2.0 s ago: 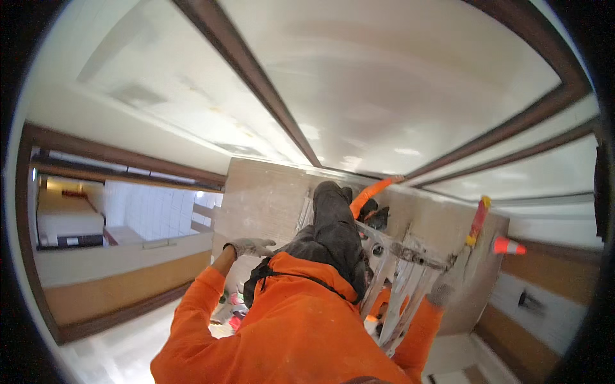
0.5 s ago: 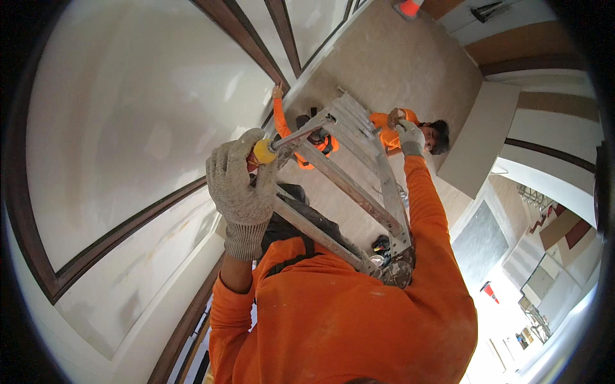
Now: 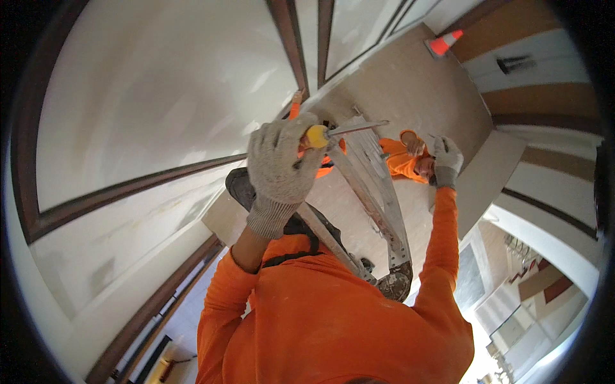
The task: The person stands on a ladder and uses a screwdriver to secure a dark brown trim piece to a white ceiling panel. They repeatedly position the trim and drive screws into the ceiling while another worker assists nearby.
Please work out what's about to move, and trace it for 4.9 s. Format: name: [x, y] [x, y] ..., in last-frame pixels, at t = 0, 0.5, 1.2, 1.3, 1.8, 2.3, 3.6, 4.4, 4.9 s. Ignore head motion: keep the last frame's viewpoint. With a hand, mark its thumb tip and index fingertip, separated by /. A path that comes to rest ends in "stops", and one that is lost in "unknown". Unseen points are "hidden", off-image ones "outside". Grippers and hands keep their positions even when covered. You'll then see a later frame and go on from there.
red and yellow screwdriver: [317, 136] [269, 184] [210, 218] [204, 214] [165, 218] [174, 204] [165, 172] [230, 190] [230, 192]
small dark screw: hidden hidden [169, 189] [164, 183] [140, 208] [148, 192] hidden hidden hidden
left hand: [318, 144]/[310, 121] [256, 171]/[254, 143] [189, 206]/[194, 191] [183, 203]/[186, 188] [144, 215]/[148, 201] [151, 199]/[159, 190] [137, 217]/[141, 208] [38, 228]/[36, 222] [35, 228]/[32, 222]
right hand: [437, 140]/[438, 140] [280, 138]/[283, 123] [158, 191]/[154, 182] [147, 175]/[145, 170] [143, 209]/[131, 207] [147, 200]/[142, 186] [158, 184]/[162, 180] [225, 196]/[228, 197] [224, 197]/[227, 196]

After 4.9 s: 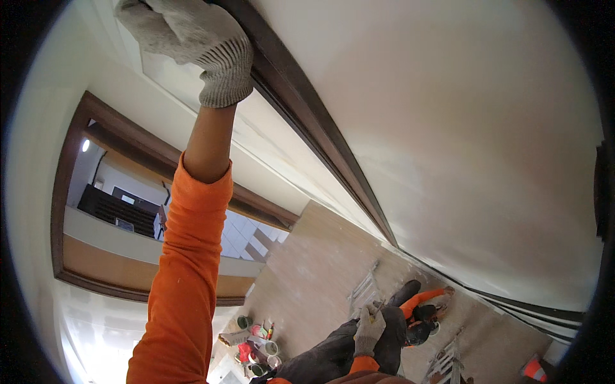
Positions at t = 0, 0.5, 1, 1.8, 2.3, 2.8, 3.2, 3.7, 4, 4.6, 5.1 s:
red and yellow screwdriver: [372, 315] [380, 316] [374, 315] [383, 312] [458, 301] hidden hidden hidden hidden hidden hidden
left hand: outside outside [162, 16]/outside outside outside outside outside outside outside outside outside
right hand: [364, 310]/[365, 310] [371, 307]/[372, 306] [368, 307]/[370, 305] [374, 306]/[377, 304] [435, 255]/[446, 250] unknown

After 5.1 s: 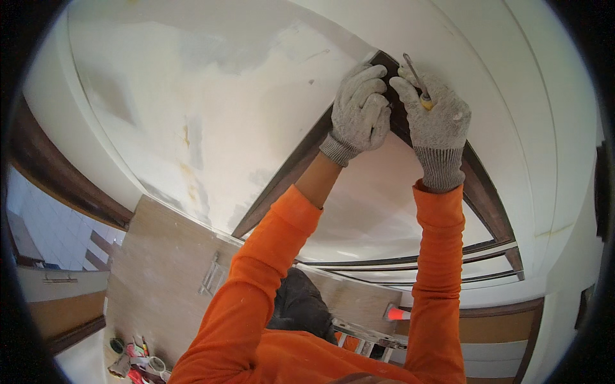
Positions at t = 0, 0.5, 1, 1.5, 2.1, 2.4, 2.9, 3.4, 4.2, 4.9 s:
red and yellow screwdriver: [426, 101] [441, 98] [462, 120] [463, 117] [448, 121] [433, 110] [450, 146] [440, 153] [440, 134] [442, 129]
left hand: [389, 107]/[383, 104] [414, 99]/[405, 94] [436, 115]/[436, 103] [433, 106]/[433, 98] [421, 103]/[418, 96] [403, 87]/[399, 87] [391, 86]/[396, 88] [396, 84]/[399, 84] [399, 88]/[400, 87] [401, 83]/[406, 81]
right hand: [398, 84]/[408, 80] [412, 77]/[418, 68] [442, 93]/[443, 84] [439, 87]/[446, 78] [424, 90]/[427, 78] [409, 85]/[413, 73] [442, 154]/[448, 114] [435, 166]/[447, 112] [442, 149]/[444, 115] [445, 145]/[442, 109]

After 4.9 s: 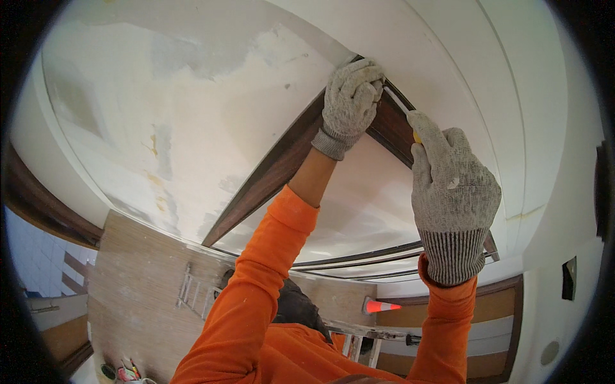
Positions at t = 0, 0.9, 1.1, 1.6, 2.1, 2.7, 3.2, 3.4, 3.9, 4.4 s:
red and yellow screwdriver: [417, 134] [396, 138] [404, 141] [386, 138] [367, 137] [378, 145] [422, 138] [421, 139] [399, 155] [264, 210]
small dark screw: [383, 83] [379, 85] [372, 81] [371, 81] hidden hidden hidden hidden hidden hidden
left hand: [373, 88]/[378, 86] [373, 92]/[372, 92] [368, 90]/[366, 91] [371, 94]/[362, 99] [306, 167]/[296, 165] [338, 126]/[330, 131] [368, 76]/[364, 94] [367, 77]/[361, 94] [373, 83]/[362, 83] [312, 42]/[306, 47]
right hand: [420, 149]/[417, 116] [399, 150]/[408, 116] [395, 151]/[407, 117] [379, 151]/[397, 122] [371, 141]/[352, 129] [389, 155]/[369, 147] [411, 136]/[427, 132] [410, 137]/[427, 134] [382, 156]/[400, 150] [255, 218]/[260, 214]

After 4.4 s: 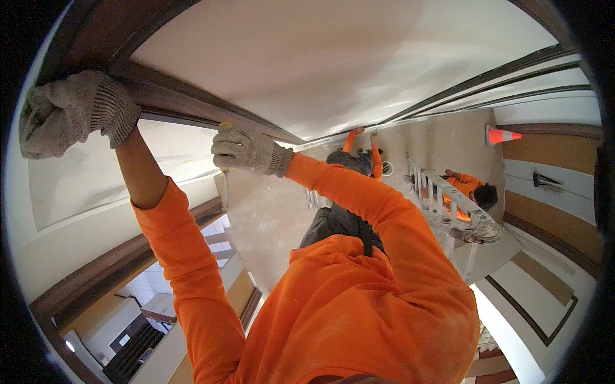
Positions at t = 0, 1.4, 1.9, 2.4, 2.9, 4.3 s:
red and yellow screwdriver: [225, 154] [229, 151] outside outside outside hidden
left hand: [58, 83]/[61, 91] [68, 57]/[67, 73] [52, 72]/[57, 94] [44, 81]/[46, 108] [77, 36]/[73, 67] unknown
right hand: [224, 166]/[220, 164] [220, 153]/[207, 142] unknown

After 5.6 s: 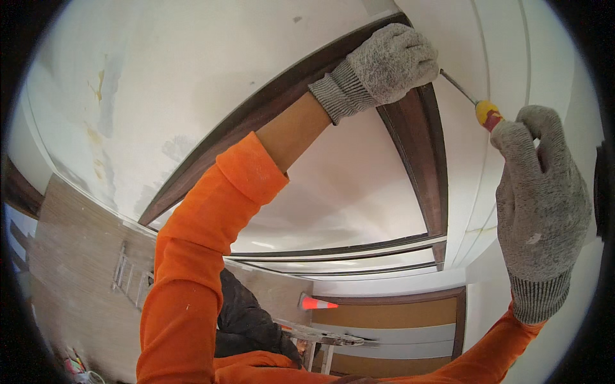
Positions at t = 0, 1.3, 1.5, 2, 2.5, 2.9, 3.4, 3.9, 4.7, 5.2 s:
right hand: [518, 164]/[512, 131] [520, 174]/[522, 138] [517, 177]/[523, 139] [494, 181]/[522, 139] [496, 184]/[513, 141] [500, 173]/[511, 133] [507, 180]/[509, 136] [486, 181]/[503, 139] [492, 179]/[511, 131] [498, 181]/[502, 136]

